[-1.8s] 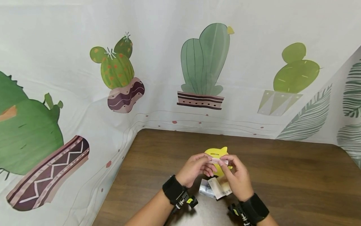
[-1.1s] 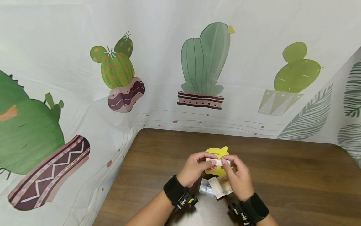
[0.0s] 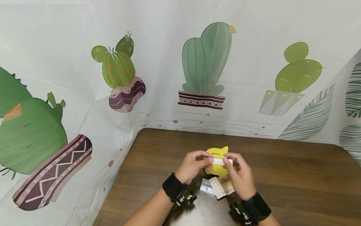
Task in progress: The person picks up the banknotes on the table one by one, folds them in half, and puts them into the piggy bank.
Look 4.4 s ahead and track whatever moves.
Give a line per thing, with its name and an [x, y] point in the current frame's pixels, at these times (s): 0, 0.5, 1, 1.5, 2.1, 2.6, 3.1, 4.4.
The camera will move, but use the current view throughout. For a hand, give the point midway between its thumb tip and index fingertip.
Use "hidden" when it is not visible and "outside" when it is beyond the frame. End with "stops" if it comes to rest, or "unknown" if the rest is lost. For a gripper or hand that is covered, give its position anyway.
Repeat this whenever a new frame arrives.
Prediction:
folded pale pink banknote: [220, 161] [222, 160] [223, 161] [224, 160] [229, 153] [226, 153] [222, 152] [221, 151]

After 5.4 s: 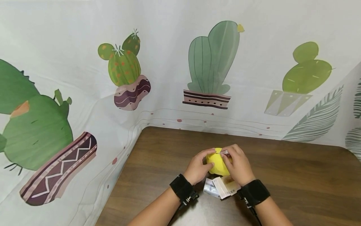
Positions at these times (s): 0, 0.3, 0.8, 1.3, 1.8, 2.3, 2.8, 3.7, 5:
right hand: [219, 153] [218, 153] [218, 149] [220, 154] [220, 156] [219, 156] [219, 157] [220, 158] [231, 155]

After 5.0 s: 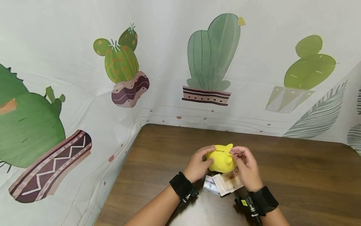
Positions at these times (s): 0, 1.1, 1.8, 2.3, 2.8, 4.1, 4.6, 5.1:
beige banknote: [227, 183] [226, 183] [225, 183] [225, 187] [225, 183] [228, 183] [227, 175] [227, 167]
left hand: [212, 153] [213, 151] [213, 152] [212, 151] [213, 152] [217, 151] [221, 155] [222, 161]
right hand: [231, 153] [223, 178] [219, 187] [220, 188] [221, 188] [232, 172] [233, 164] [233, 157]

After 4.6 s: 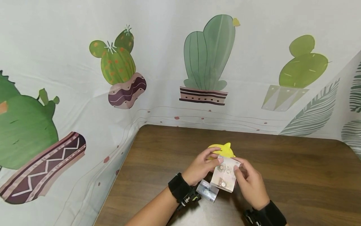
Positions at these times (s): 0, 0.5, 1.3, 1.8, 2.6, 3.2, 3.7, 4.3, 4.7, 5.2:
beige banknote: [225, 174] [225, 166] [224, 164] [226, 161] [222, 161] [219, 160] [219, 159] [221, 158] [222, 159] [224, 158]
left hand: [219, 154] [220, 160] [219, 164] [218, 163] [212, 154] [212, 153] [212, 151] [215, 153] stops
right hand: [231, 163] [230, 156] [229, 153] [232, 152] [221, 161] stops

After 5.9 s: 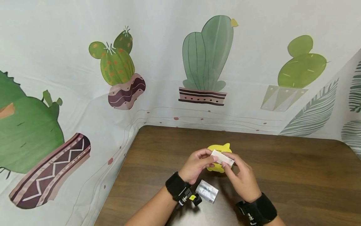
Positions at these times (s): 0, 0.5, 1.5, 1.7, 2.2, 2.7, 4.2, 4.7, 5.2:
beige banknote: [222, 158] [222, 159] [224, 161] [224, 161] [224, 163] [225, 163] [226, 150] [223, 150] [221, 150]
right hand: [220, 159] [219, 159] [219, 162] [219, 162] [217, 163] [218, 163] [222, 150] [220, 150] [218, 150]

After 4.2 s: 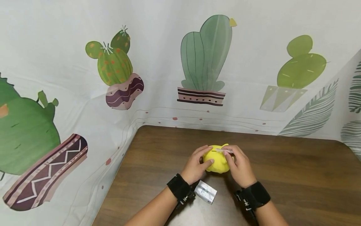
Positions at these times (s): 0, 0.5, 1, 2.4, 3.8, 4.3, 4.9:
beige banknote: [225, 151] [222, 150] [220, 150] [215, 151] [217, 150] hidden hidden
right hand: [221, 151] [219, 151] [217, 150] [210, 147] [215, 157] stops

